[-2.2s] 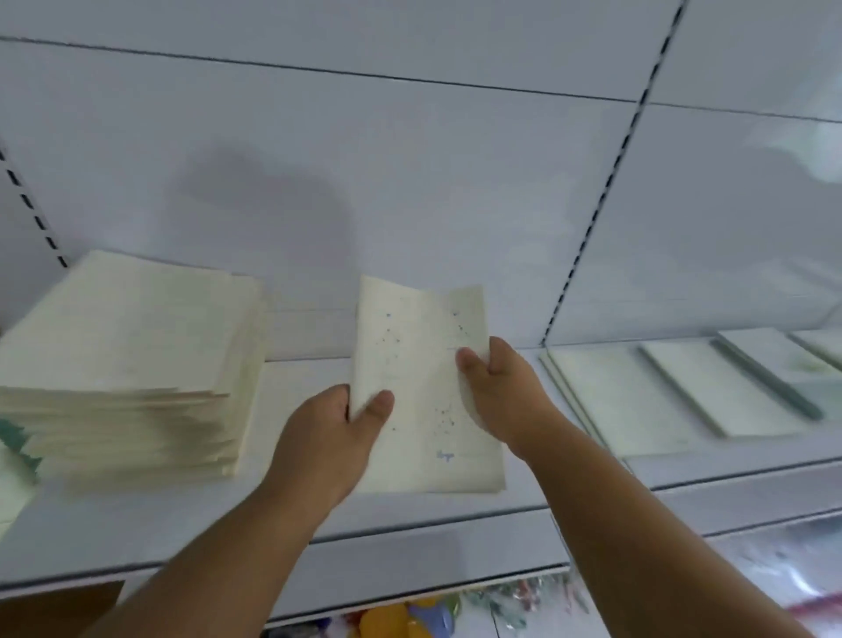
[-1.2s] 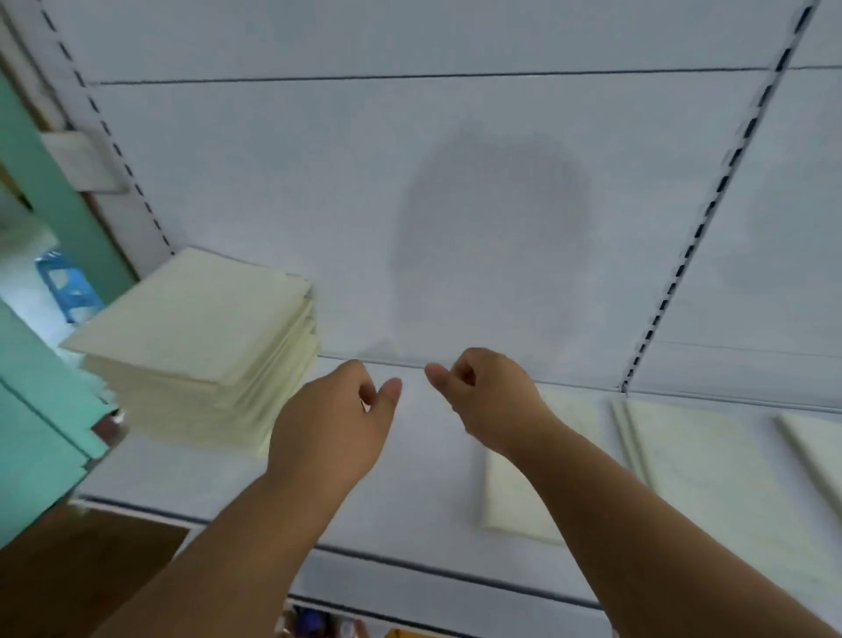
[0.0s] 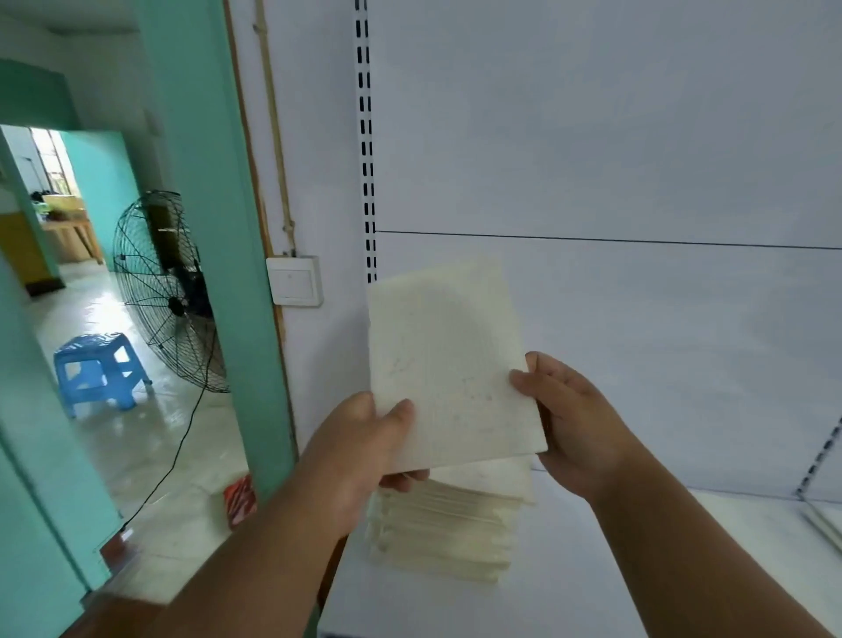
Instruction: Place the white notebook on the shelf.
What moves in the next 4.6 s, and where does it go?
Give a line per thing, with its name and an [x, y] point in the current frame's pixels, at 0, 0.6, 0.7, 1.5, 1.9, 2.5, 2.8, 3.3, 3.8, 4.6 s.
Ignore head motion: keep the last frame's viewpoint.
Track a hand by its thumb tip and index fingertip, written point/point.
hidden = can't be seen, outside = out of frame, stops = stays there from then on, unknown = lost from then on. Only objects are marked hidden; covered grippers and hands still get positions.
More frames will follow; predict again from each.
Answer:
white notebook with red constellation print: [450, 366] [431, 373] [436, 373] [641, 557] [622, 559] [614, 561] stops
white notebook with yellow constellation print: hidden hidden hidden [446, 436] [446, 436] [473, 436] [472, 372] [410, 372] [492, 391] outside
left hand: [405, 396]/[408, 409] [378, 400]/[388, 406] [374, 391]/[390, 413] [607, 546]/[593, 531] [602, 550]/[573, 535] [475, 433]/[477, 436] [439, 406]/[419, 388] [370, 396]/[370, 395] [437, 406]/[432, 382] outside
right hand: [506, 366]/[515, 397] [535, 435]/[551, 451] [543, 405]/[553, 425] [676, 515]/[690, 523] [647, 516]/[667, 508] [494, 449]/[527, 463] [527, 398]/[538, 417] [481, 453]/[515, 469] [564, 373]/[517, 386] outside

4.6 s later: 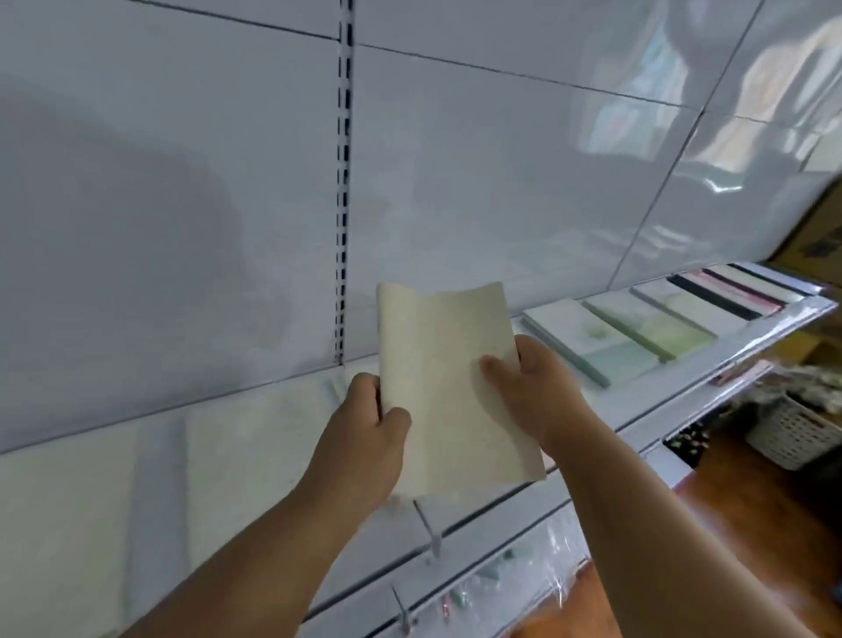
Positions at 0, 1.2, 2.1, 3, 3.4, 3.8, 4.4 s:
white notebook with yellow constellation print: [454, 388] [518, 368] stops
white notebook with green constellation print: hidden hidden hidden hidden hidden [241, 442] [424, 410]
left hand: [396, 411]/[398, 407] outside unknown
right hand: [486, 356]/[490, 367] [81, 421]/[148, 434] outside outside outside [305, 372]/[316, 385] [426, 380]/[446, 358]

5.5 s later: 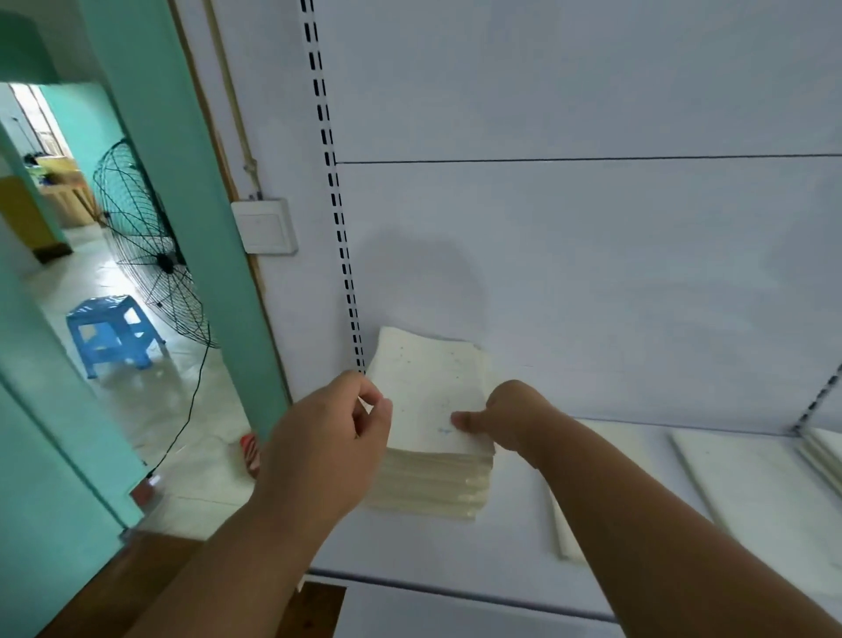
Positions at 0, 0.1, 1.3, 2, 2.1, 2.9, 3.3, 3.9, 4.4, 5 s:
white notebook with blue constellation print: [428, 392] [440, 392] [404, 353] [670, 429] [702, 465] [643, 502] stops
white notebook with red constellation print: hidden hidden hidden [439, 392] [439, 392] [439, 392] [439, 392] [402, 320] [392, 338] [587, 426]
left hand: [387, 396]/[380, 407] [385, 397]/[379, 404] [323, 385]/[324, 367] [692, 442]/[676, 408] [735, 465]/[713, 440] [680, 432]/[660, 440] [428, 407]/[414, 406] [372, 367]/[357, 360] [338, 367]/[337, 368] [538, 431]/[527, 445]
right hand: [451, 418]/[494, 424] [470, 406]/[495, 416] [479, 367]/[516, 388] [810, 381]/[814, 415] [833, 408]/outside [671, 407]/[703, 432] [438, 398]/[489, 428] [462, 340]/[472, 370] [505, 380]/[515, 400] [627, 382]/[645, 415]

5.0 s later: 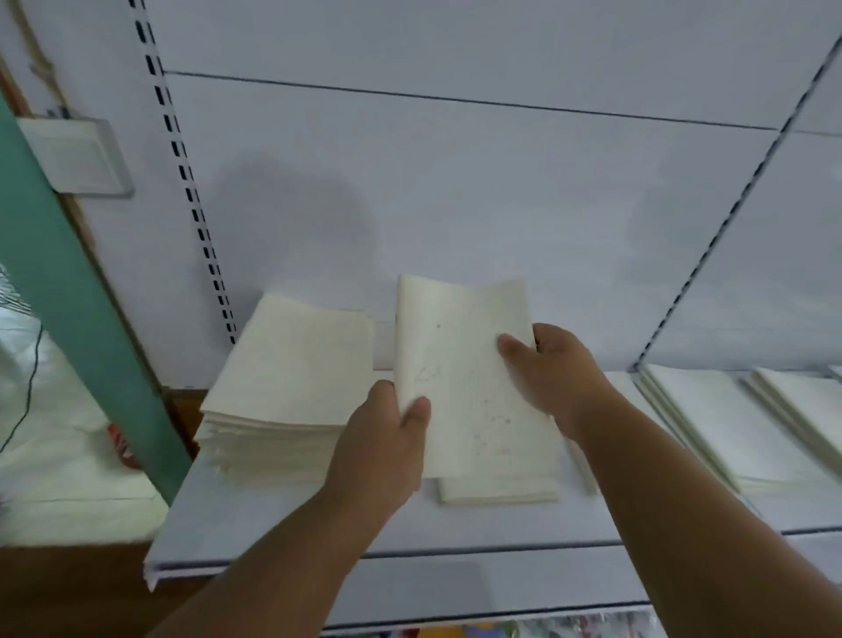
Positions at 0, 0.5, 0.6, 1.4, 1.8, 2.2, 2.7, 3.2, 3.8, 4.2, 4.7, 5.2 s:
white notebook with red constellation print: [467, 379] [485, 440] [487, 440] [479, 432] stops
white notebook with yellow constellation print: [296, 362] [296, 362] [296, 362] [325, 366] [295, 275] [282, 312] [370, 301] [594, 381] [666, 446] [645, 450] [717, 412] [717, 412]
left hand: [417, 388]/[407, 403] [473, 439]/[435, 449] [476, 434]/[426, 432] [251, 356]/[235, 378] [195, 327]/[189, 320] [156, 343]/[152, 335] [259, 330]/[269, 328] [639, 396]/[649, 364] [831, 423]/[809, 414] [839, 420]/[801, 416] [793, 410]/[774, 388] [618, 404]/[604, 385]
right hand: [502, 334]/[517, 365] [506, 402]/[524, 388] [495, 399]/[519, 386] [324, 394]/[367, 400] [344, 271]/[314, 339] [335, 393]/[369, 403] [429, 327]/[422, 354] [747, 343]/[720, 358] outside outside [811, 385]/[838, 383] [627, 372]/[646, 378]

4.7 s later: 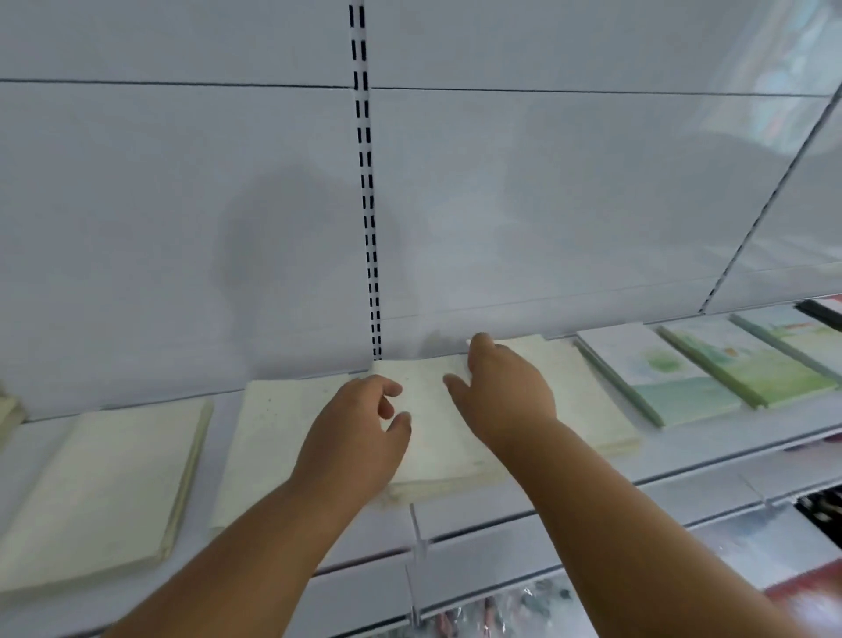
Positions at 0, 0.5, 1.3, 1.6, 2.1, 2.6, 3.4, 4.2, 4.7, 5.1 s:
white notebook with green constellation print: outside outside outside outside outside outside [390, 412] [446, 409] stops
left hand: [405, 406]/[400, 382] [66, 457]/[72, 431] outside outside outside outside [330, 430]/[329, 434] [183, 405]/[158, 398] outside outside
right hand: [449, 370]/[473, 364] [112, 408]/[152, 410] outside outside outside outside [419, 366]/[433, 374] [217, 364]/[255, 384] outside outside

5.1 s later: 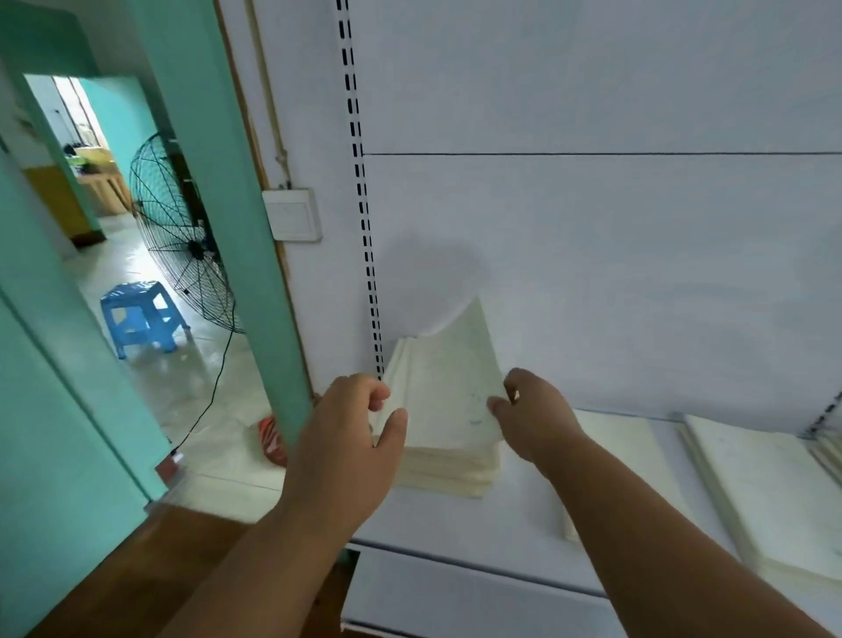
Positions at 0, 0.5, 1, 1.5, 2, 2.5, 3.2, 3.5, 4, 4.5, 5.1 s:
white notebook with blue constellation print: [450, 381] [401, 342] [435, 332] [709, 431] [814, 497] outside hidden hidden hidden hidden hidden
white notebook with red constellation print: hidden hidden hidden [405, 396] [405, 396] [405, 396] [448, 405] [443, 370] [395, 340] [400, 357] [487, 358]
left hand: [404, 407]/[387, 390] [350, 373]/[349, 369] [387, 368]/[384, 362] [631, 431]/[622, 429] [766, 505]/[727, 508] [634, 398]/[609, 426] [382, 390]/[367, 407] [377, 373]/[361, 355] [335, 355]/[334, 350] [345, 368]/[344, 363] [411, 354]/[423, 356]
right hand: [490, 400]/[502, 408] [460, 421]/[492, 427] [513, 362]/[511, 389] [746, 400]/[739, 428] [796, 461]/[817, 460] [636, 395]/[660, 432] [445, 418]/[493, 432] [469, 363]/[496, 391] [449, 425]/[479, 437] [473, 428]/[487, 419] [546, 351]/[549, 372]

